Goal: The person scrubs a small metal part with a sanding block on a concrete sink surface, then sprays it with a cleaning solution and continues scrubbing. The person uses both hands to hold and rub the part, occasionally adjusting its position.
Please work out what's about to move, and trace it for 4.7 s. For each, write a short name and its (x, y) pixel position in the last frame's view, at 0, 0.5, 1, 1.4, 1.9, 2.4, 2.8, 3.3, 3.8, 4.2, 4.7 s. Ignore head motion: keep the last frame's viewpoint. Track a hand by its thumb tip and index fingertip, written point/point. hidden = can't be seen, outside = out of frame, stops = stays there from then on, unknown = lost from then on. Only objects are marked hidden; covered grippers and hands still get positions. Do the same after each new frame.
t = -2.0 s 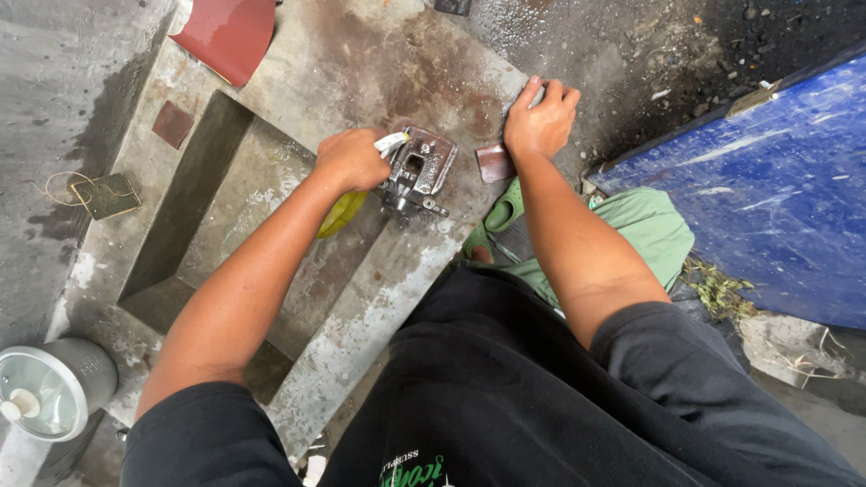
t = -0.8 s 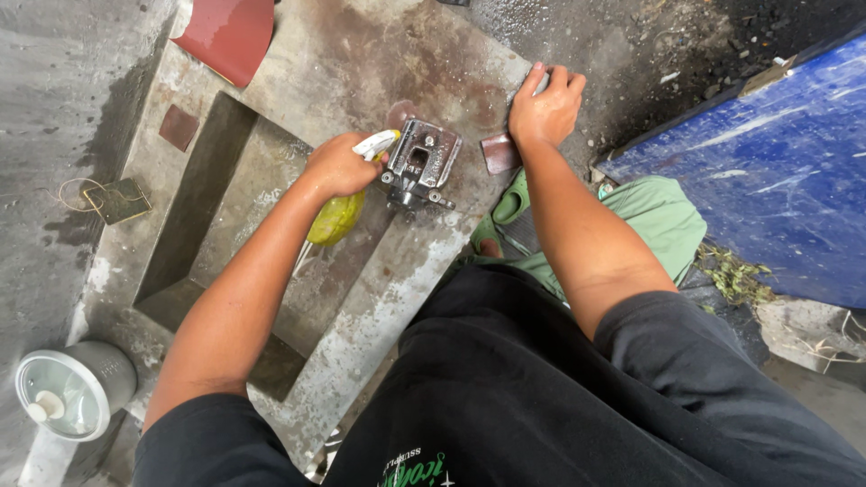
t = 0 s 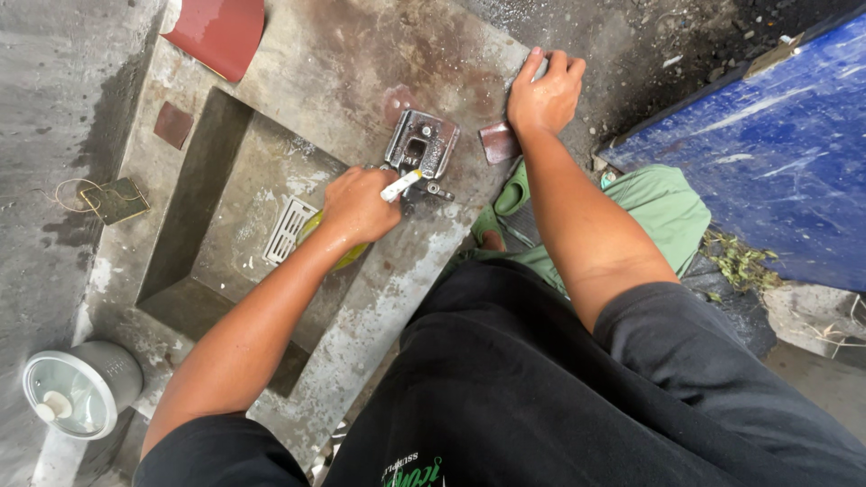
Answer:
yellow spray bottle: (345, 243) (340, 240) (337, 212) (337, 199) (344, 203) (327, 219) (325, 241) (334, 262) (346, 251) stops
left hand: (393, 199)/(397, 193) (394, 205)/(401, 194) (396, 176)/(402, 167) (398, 167)/(407, 152) (388, 156)/(395, 141) (375, 169)/(381, 158) (366, 184)/(366, 177) (365, 207)/(368, 202) (367, 221)/(371, 213) (371, 227)/(372, 214) (372, 230)/(379, 221)

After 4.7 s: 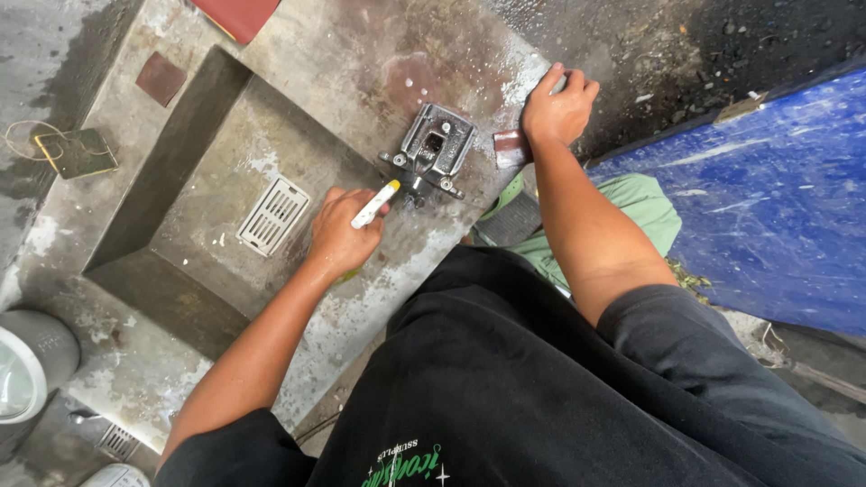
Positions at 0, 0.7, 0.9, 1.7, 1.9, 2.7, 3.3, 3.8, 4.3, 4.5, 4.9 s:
yellow spray bottle: (355, 234) (339, 227) (335, 230) (325, 228) (324, 221) (316, 216) (319, 217) (321, 219) (314, 220) (323, 214) (323, 209)
left hand: (379, 217)/(387, 208) (386, 204)/(392, 200) (382, 213)/(389, 201) (387, 196)/(390, 183) (386, 191)/(389, 173) (383, 185)/(388, 168) (384, 186)/(387, 173) (389, 188)/(392, 178) (384, 189)/(390, 183) (392, 187)/(398, 179) (394, 177)/(400, 168)

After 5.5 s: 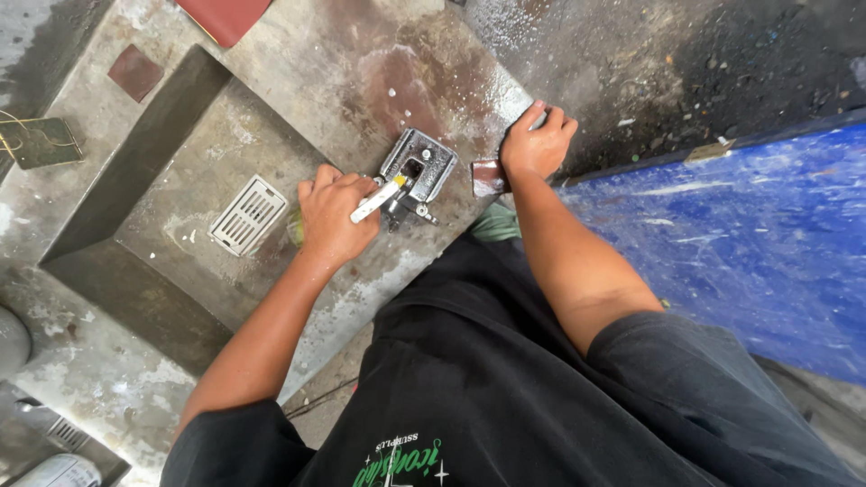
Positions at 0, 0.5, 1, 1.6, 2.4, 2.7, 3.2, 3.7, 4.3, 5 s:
yellow spray bottle: (299, 229) (294, 235) (349, 228) (352, 233) (294, 262) (288, 269) (294, 273) (302, 267) (295, 259) (297, 246)
left hand: (372, 206)/(376, 197) (361, 209)/(365, 190) (357, 231)/(359, 218) (361, 234)/(365, 216) (359, 230)/(361, 216) (355, 235)/(354, 222) (365, 241)/(366, 225) (371, 233)/(373, 218) (366, 223)/(366, 211) (365, 208)/(366, 195)

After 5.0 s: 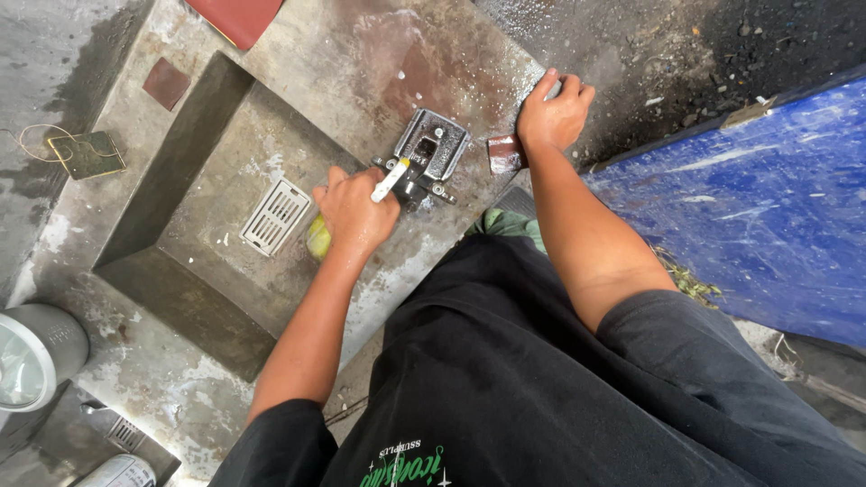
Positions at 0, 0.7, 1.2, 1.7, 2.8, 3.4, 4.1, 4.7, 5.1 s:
yellow spray bottle: (321, 235) (302, 235) (315, 253) (331, 257) (338, 102) (347, 90) stops
small folded sandpaper piece: (505, 153) (505, 153) (505, 153) (505, 153) (517, 162) (468, 196) (446, 207) (451, 204) (522, 190)
left hand: (384, 194)/(384, 182) (363, 189)/(362, 177) (370, 205)/(366, 196) (389, 227)/(391, 213) (320, 66)/(303, 48) (409, 148)/(388, 125) (442, 150)/(404, 122) (440, 147)/(403, 120) (448, 166)/(403, 164)
right hand: (554, 68)/(561, 78) (553, 68)/(560, 78) (554, 65)/(563, 76) (554, 65)/(563, 75) (533, 155)/(554, 139) (468, 190)/(476, 176) (454, 214)/(450, 198) (457, 208)/(456, 191) (529, 173)/(532, 160)

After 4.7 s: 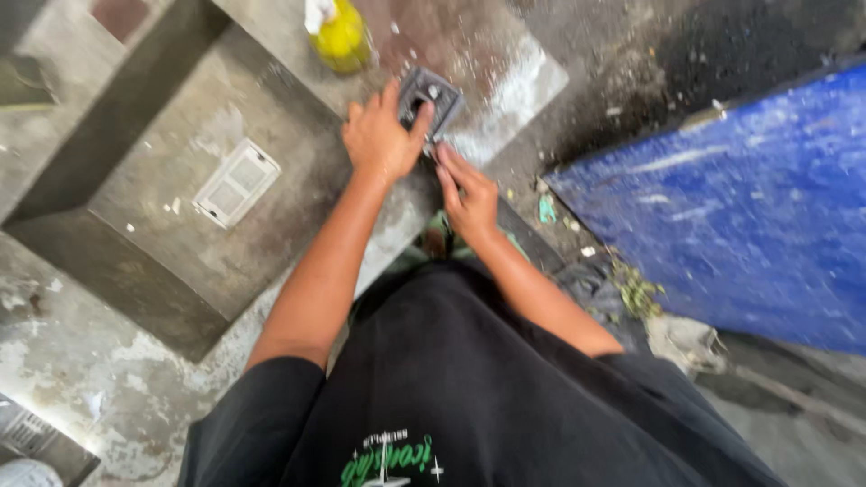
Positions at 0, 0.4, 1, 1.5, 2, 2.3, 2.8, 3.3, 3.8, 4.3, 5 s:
metal brake caliper: (426, 108) (419, 124) (438, 148) (435, 138) stops
small folded sandpaper piece: (444, 160) (514, 151) (467, 152) (475, 156) (467, 141) (476, 152) (483, 166) (479, 141) (478, 163) (477, 137) (479, 145)
left hand: (431, 109)/(393, 79) (437, 130)/(388, 128) (442, 129)/(427, 95) (445, 133)/(430, 95) (441, 132)/(427, 97) (440, 133)/(424, 100) (441, 131)/(427, 97) (442, 127)/(427, 95) stops
right hand: (443, 175)/(443, 157) (515, 147)/(518, 135) (469, 153)/(469, 134) (472, 153)/(471, 132) (480, 150)/(470, 132) (496, 155)/(480, 138) (501, 146)/(478, 134) (500, 147)/(480, 130) (492, 147)/(481, 129) (492, 139)/(477, 125) (473, 149)/(473, 126)

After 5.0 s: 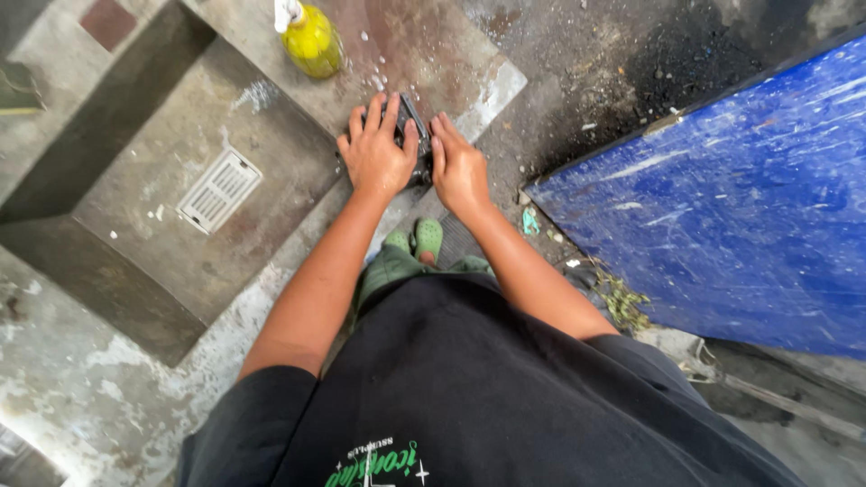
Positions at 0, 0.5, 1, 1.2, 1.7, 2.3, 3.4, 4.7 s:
metal brake caliper: (410, 135) (410, 133) (409, 133) (408, 132) (410, 131) (411, 131) (400, 127) (393, 125)
left hand: (411, 124)/(394, 95) (411, 123)/(394, 93) (410, 122)/(393, 93) (409, 123)/(393, 95) (408, 121)/(392, 94) (409, 121)/(391, 93) (399, 113)/(376, 83) (394, 114)/(370, 86)
right hand: (439, 147)/(438, 126) (466, 132)/(449, 118) (462, 125)/(438, 108) (467, 136)/(448, 120) (464, 123)/(440, 106) (462, 131)/(444, 118) (453, 110)/(433, 94) (455, 130)/(435, 109)

